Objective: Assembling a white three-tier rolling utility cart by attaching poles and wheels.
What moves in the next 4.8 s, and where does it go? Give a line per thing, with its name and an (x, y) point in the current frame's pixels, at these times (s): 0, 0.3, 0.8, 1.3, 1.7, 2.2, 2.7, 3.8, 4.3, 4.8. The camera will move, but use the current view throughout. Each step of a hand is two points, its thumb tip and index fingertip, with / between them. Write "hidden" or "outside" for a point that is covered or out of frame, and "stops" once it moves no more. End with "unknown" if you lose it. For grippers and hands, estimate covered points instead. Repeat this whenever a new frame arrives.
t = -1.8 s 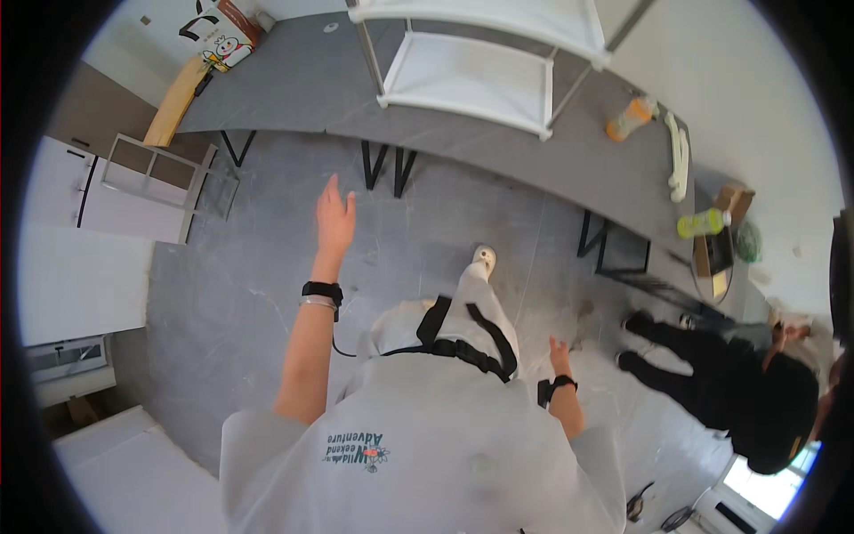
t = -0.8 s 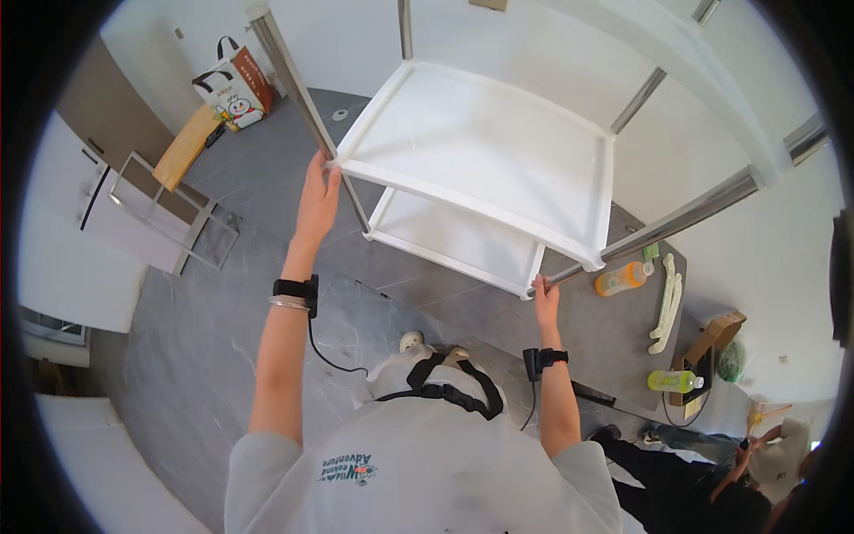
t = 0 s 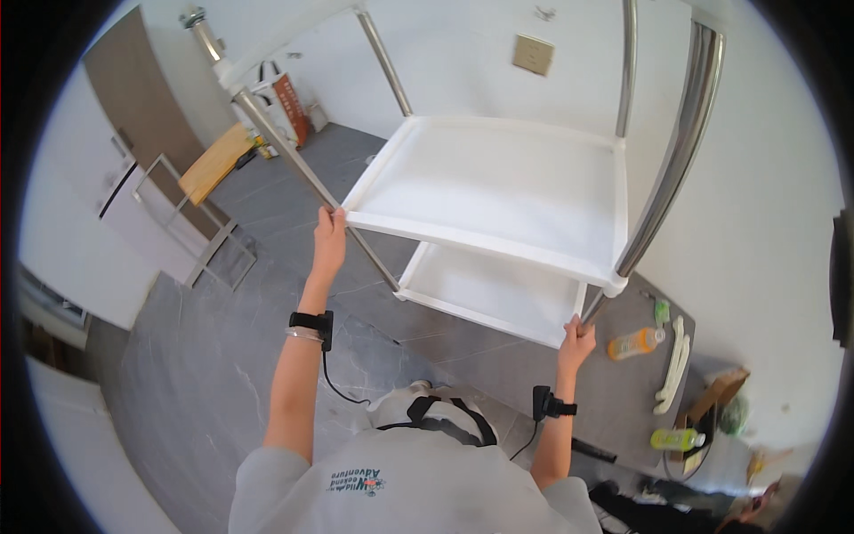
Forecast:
white three-tier utility cart: (496, 190) (475, 184) (438, 164) (385, 155) (363, 155) (331, 145) (345, 149) (339, 145) (339, 145) (328, 136)
caster wheel: hidden hidden hidden (154, 76) (166, 114) (166, 114) (185, 111) (206, 113) stops
short metal tube: hidden hidden hidden (173, 70) (180, 111) (174, 113) (193, 112) (212, 115) stops
left hand: (337, 208)/(335, 214) (326, 214)/(328, 219) (315, 218)/(316, 221) (319, 233)/(326, 242) (329, 247)/(338, 259) (338, 221)/(339, 226) (339, 246)/(345, 237) (358, 272)/(355, 271) (385, 234)/(395, 221) (420, 190)/(424, 158)
right hand: (574, 314)/(572, 326) (585, 298)/(587, 318) (574, 268)/(577, 293) (469, 176)/(475, 192) (402, 156)/(405, 168) (396, 153)/(397, 165) (394, 152)/(393, 163) (463, 311)/(466, 316) (473, 283)/(481, 262) (424, 184)/(433, 145)

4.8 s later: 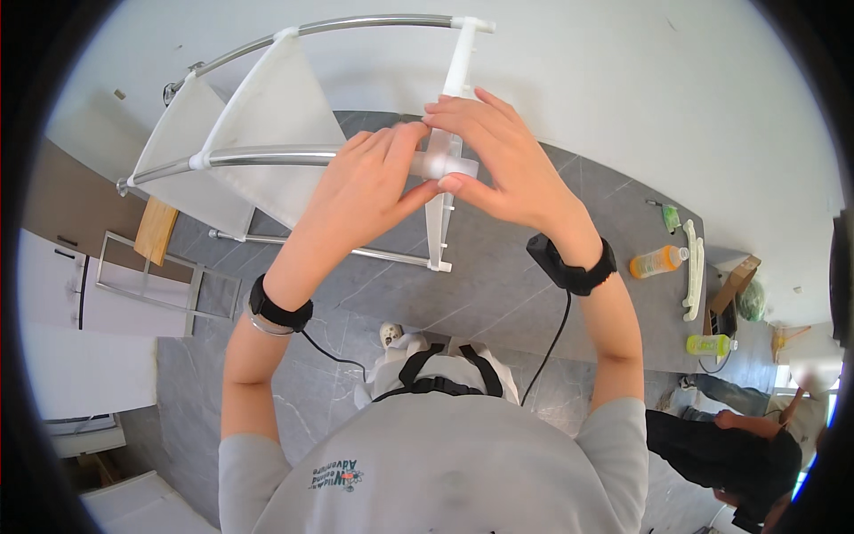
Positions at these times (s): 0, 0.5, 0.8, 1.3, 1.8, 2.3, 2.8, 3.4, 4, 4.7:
white three-tier utility cart: (274, 140) (275, 137) (289, 123) (334, 131) (386, 129) (391, 135) (421, 129) (374, 127) (316, 125) (400, 128)
caster wheel: (123, 187) (121, 188) (126, 179) (136, 169) (135, 174) (134, 181) (147, 193) (155, 193) (168, 185) (163, 209)
short metal tube: (129, 183) (128, 184) (133, 177) (145, 168) (148, 167) (148, 176) (168, 185) (174, 182) (196, 173) (189, 177)
left hand: (430, 183)/(424, 142) (439, 190)/(422, 159) (437, 206)/(424, 170) (501, 234)/(508, 208) (374, 244)/(349, 217) (382, 232)/(374, 212) (407, 226)/(397, 215) (274, 211)/(267, 199) (196, 172)/(191, 159) (185, 167)/(180, 179)
right hand: (440, 180)/(435, 124) (435, 161)/(438, 145) (450, 167)/(444, 153) (516, 276)/(541, 221) (565, 244)/(587, 232) (576, 244)/(593, 233) (594, 224)/(613, 216) (552, 248)/(561, 250) (220, 171)/(207, 153) (251, 153)/(249, 151)

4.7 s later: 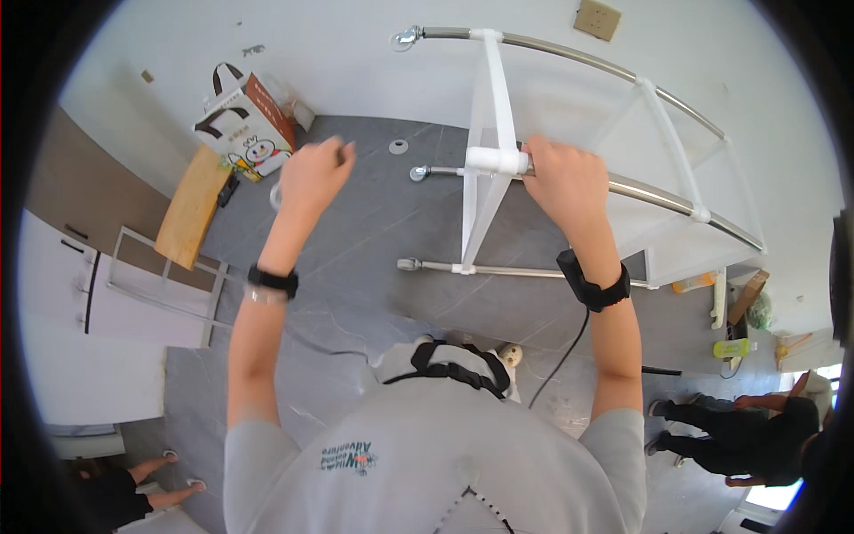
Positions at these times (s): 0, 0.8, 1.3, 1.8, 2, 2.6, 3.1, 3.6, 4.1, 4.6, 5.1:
white three-tier utility cart: (634, 180) (624, 206) stops
caster wheel: (278, 196) (470, 270) (600, 308) (610, 342) (611, 328) stops
short metal tube: (334, 158) (449, 268) (562, 295) (588, 326) (576, 322) (577, 323) (579, 332) (584, 333) stops
left hand: (353, 142)/(334, 157) (464, 278)/(469, 264) (567, 303)/(564, 285) (592, 335)/(594, 321) (579, 333)/(577, 318) (583, 334)/(580, 319) (591, 329)/(575, 315) (588, 346)/(597, 331) (592, 347)/(606, 317) stops
right hand: (531, 162)/(539, 162) (508, 302)/(516, 275) (593, 307)/(592, 301) (607, 327)/(593, 324) (600, 336)/(597, 317) (608, 314)/(608, 326) (601, 321)/(604, 328) stops

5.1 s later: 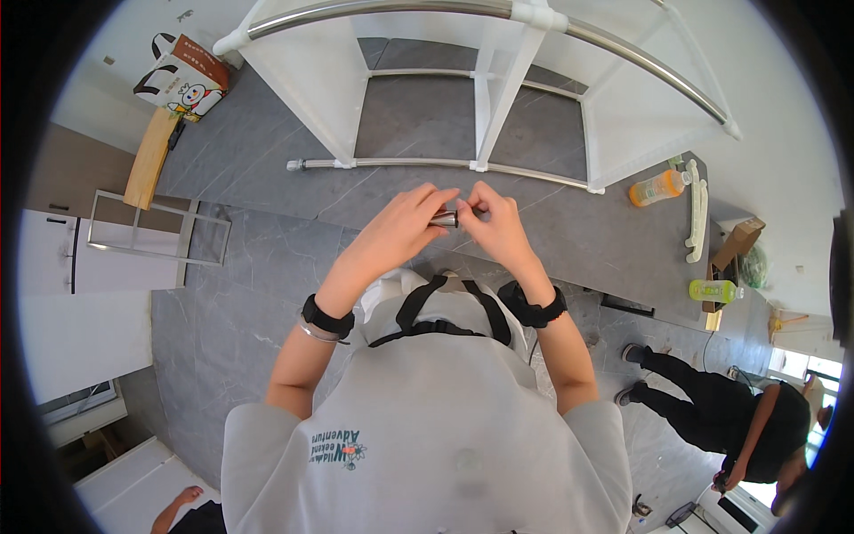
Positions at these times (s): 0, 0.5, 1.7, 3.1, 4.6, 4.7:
left hand: (444, 234)/(452, 189) (445, 232)/(458, 193) (450, 217)/(465, 198) (454, 222)/(453, 201) (445, 227)/(441, 198) (445, 226)/(439, 199)

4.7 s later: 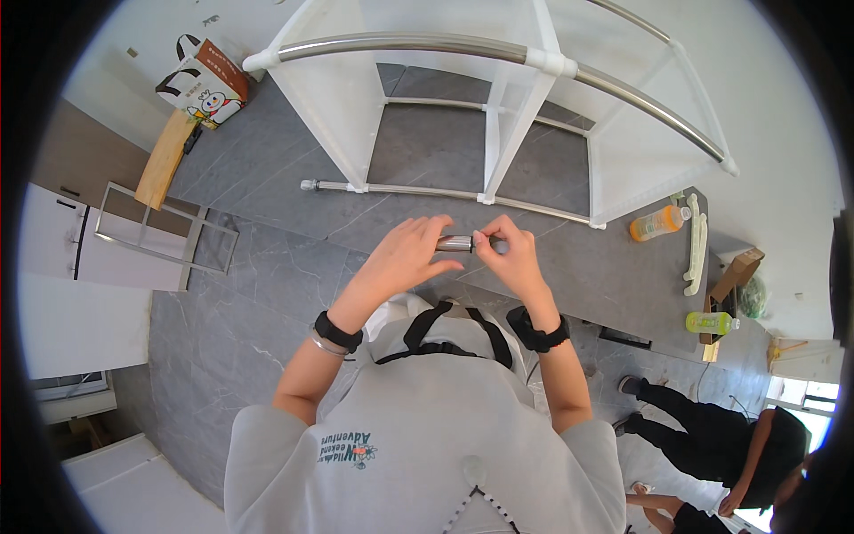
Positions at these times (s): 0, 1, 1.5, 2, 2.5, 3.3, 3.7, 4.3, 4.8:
left hand: (452, 256)/(447, 229) (447, 254)/(440, 232) (456, 244)/(465, 210) (462, 254)/(461, 236) (456, 266)/(444, 247) (450, 252)/(458, 224) (456, 255)/(452, 229) (454, 258)/(450, 233) (459, 255)/(460, 224)
right hand: (475, 234)/(487, 235) (482, 233)/(494, 234) (475, 234)/(487, 235) (479, 234)/(490, 231) (470, 253)/(480, 244) (468, 235)/(479, 232) stops

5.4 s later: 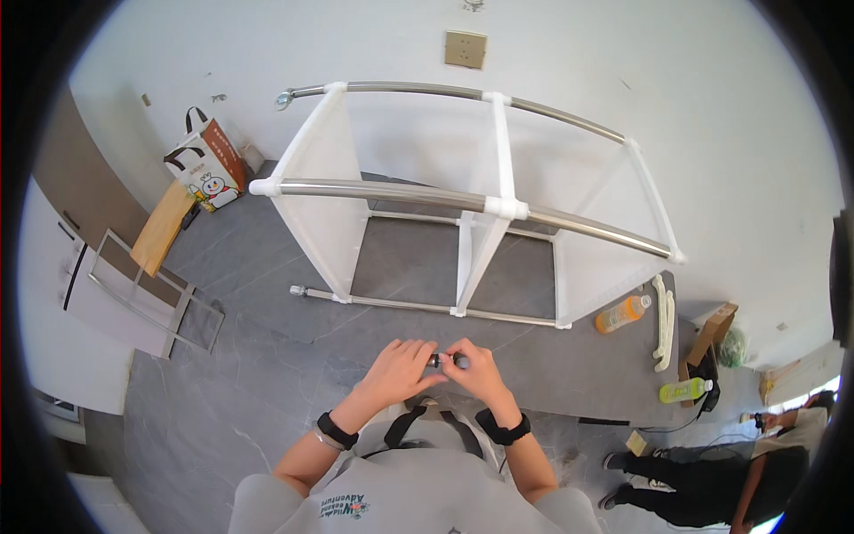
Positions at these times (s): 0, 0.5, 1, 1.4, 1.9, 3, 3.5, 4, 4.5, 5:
white three-tier utility cart: (487, 214) (487, 214) (487, 214) (487, 214) (487, 214) (475, 205) (459, 197) (439, 204) (434, 203) (445, 211)
caster wheel: (459, 360) (430, 334) (396, 325) (397, 326) (400, 324) (600, 309) (586, 313) (608, 330) (612, 337) (623, 331)
short metal tube: (431, 360) (405, 336) (379, 329) (376, 329) (382, 326) (586, 307) (569, 308) (600, 328) (586, 342) (586, 342)
left hand: (435, 373)/(433, 357) (408, 349)/(404, 327) (380, 339)/(373, 325) (373, 332)/(369, 317) (375, 325)/(377, 303) (472, 292)/(462, 278) (444, 288)/(439, 273) (432, 288)/(427, 277) (429, 286)/(423, 275) (380, 272)/(378, 256)
right hand: (442, 357)/(452, 352) (412, 334)/(421, 328) (381, 327)/(391, 321) (388, 325)/(397, 320) (392, 329)/(398, 310) (586, 308)/(593, 306) (575, 312)/(585, 305) (596, 327)/(601, 332) (603, 337)/(606, 331) (637, 295)/(639, 289)

